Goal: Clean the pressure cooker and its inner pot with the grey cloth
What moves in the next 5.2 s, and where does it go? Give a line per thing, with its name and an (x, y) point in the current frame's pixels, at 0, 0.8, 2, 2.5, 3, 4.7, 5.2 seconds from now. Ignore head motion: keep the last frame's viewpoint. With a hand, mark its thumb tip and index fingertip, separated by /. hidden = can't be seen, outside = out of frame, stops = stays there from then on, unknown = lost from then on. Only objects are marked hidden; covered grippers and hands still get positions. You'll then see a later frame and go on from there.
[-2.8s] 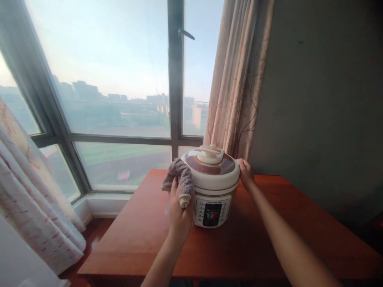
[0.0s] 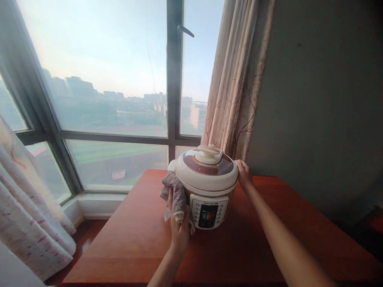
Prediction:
grey cloth: (175, 195) (187, 161) hidden (168, 179) (186, 216) hidden hidden
left hand: (188, 205)/(183, 191) (189, 166)/(192, 155) unknown

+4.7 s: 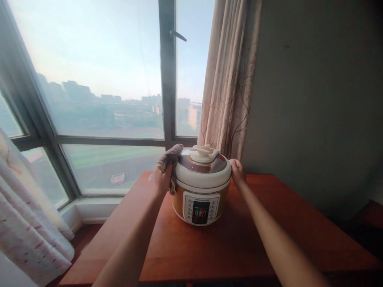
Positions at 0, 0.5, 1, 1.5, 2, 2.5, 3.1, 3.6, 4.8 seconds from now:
white and brown cooker lid: (203, 164) (203, 164) (203, 164) (203, 164) (200, 166) (200, 165) (199, 167) (201, 149) (284, 204)
right hand: (233, 159)/(228, 161) (233, 159)/(228, 161) (233, 159)/(227, 162) (228, 157)/(225, 159) (199, 144)/(199, 148) (192, 141)/(198, 143) (190, 150)/(196, 149) (195, 131)/(202, 133) (271, 182)/(272, 183)

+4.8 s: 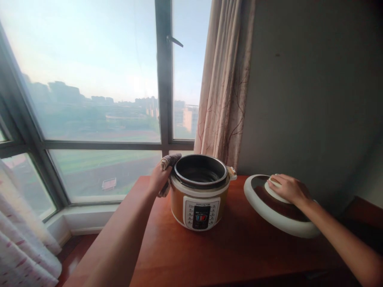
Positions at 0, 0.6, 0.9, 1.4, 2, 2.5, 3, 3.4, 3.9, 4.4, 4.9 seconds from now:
grey cloth: (168, 167) (169, 168) (168, 168) (168, 168) (165, 169) (169, 179) (171, 174) (175, 163) (174, 160) (170, 140) (160, 169)
white and brown cooker lid: (281, 205) (268, 223) (265, 224) (264, 221) stops
gold and white pressure cooker body: (199, 203) (199, 205) (196, 205) (195, 205) (199, 201) (204, 202) (206, 199) (201, 182) (205, 171) stops
black-lined inner pot: (200, 171) (200, 171) (200, 171) (200, 171) (200, 171) (201, 171) (201, 168) (199, 158) (198, 155) (201, 144) (204, 171)
left hand: (169, 167)/(172, 166) (169, 167)/(171, 167) (169, 168)/(172, 165) (169, 168)/(172, 164) (167, 159)/(168, 164) (180, 170)/(175, 166) (178, 165)/(176, 162) (180, 156)/(179, 153) (180, 153)/(178, 150) (177, 134)/(174, 130) (173, 163)/(165, 154)
right hand: (268, 184)/(268, 184) (254, 199)/(256, 199) (251, 199)/(254, 200) (249, 198)/(252, 198) (229, 170)/(227, 169) (221, 173)/(223, 175) (220, 168)/(222, 171) (215, 160)/(218, 163) unknown

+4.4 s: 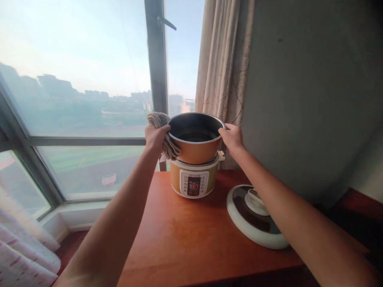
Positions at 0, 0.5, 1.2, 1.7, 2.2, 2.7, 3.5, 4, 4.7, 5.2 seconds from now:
grey cloth: (163, 134) (150, 166) (149, 229) (151, 231) (153, 236) (157, 217) (152, 216) (171, 182) (206, 215) (203, 206)
black-lined inner pot: (196, 138) (197, 167) (198, 235) (195, 234) (195, 235) (195, 220) (195, 216) (198, 217) (199, 220) (199, 220)
left hand: (170, 127)/(167, 124) (165, 160)/(156, 150) (162, 219)/(159, 207) (164, 220)/(160, 207) (165, 216)/(163, 205) (168, 203)/(167, 196) (160, 196)/(160, 196) (166, 169)/(171, 168) (206, 220)/(211, 209) (198, 208)/(198, 201)
right hand: (220, 130)/(218, 131) (229, 167)/(232, 152) (233, 232)/(237, 215) (226, 230)/(230, 214) (226, 224)/(228, 209) (223, 213)/(226, 198) (222, 210)/(224, 197) (221, 210)/(223, 199) (232, 212)/(233, 200) (214, 202)/(209, 196)

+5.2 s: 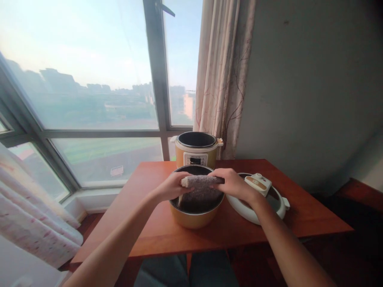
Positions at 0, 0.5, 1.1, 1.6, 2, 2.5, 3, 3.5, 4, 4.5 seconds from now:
grey cloth: (200, 188) (202, 222) (194, 228) (192, 217) (191, 222) (195, 223) (194, 221) (193, 222) (198, 223) (198, 223)
left hand: (196, 190)/(196, 184) (185, 235)/(199, 222) (166, 206)/(161, 190) (176, 201)/(177, 193) (172, 195)/(178, 185) (172, 187)/(179, 180) (175, 193)/(173, 183) (173, 200)/(178, 176) (171, 197)/(178, 176) (166, 194)/(164, 188)
right hand: (210, 185)/(206, 181) (222, 224)/(210, 223) (197, 243)/(199, 206) (184, 230)/(193, 218) (187, 236)/(197, 221) (197, 233)/(200, 222) (194, 231)/(201, 222) (192, 235)/(200, 221) (199, 234)/(205, 222) (197, 234)/(202, 223)

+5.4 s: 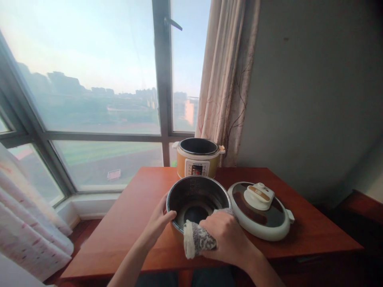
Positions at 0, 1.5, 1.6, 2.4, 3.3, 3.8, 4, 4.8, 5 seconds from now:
grey cloth: (199, 238) (205, 242) (203, 240) (189, 233) (197, 237) (198, 235) (197, 234) (189, 231) (191, 235)
left hand: (178, 211)/(179, 191) (175, 200)/(187, 185) (174, 197)/(186, 184) (180, 206)/(175, 190) (168, 203)/(179, 182) (171, 193)/(174, 185) (175, 205)/(173, 194) (174, 210)/(180, 191) (170, 204)/(181, 188)
right hand: (198, 254)/(203, 233) (207, 257)/(207, 235) (205, 256)/(206, 235) (186, 249)/(192, 233) (197, 254)/(200, 231) (196, 250)/(199, 229) (196, 248)/(201, 230) (187, 250)/(195, 231) (189, 256)/(198, 234)

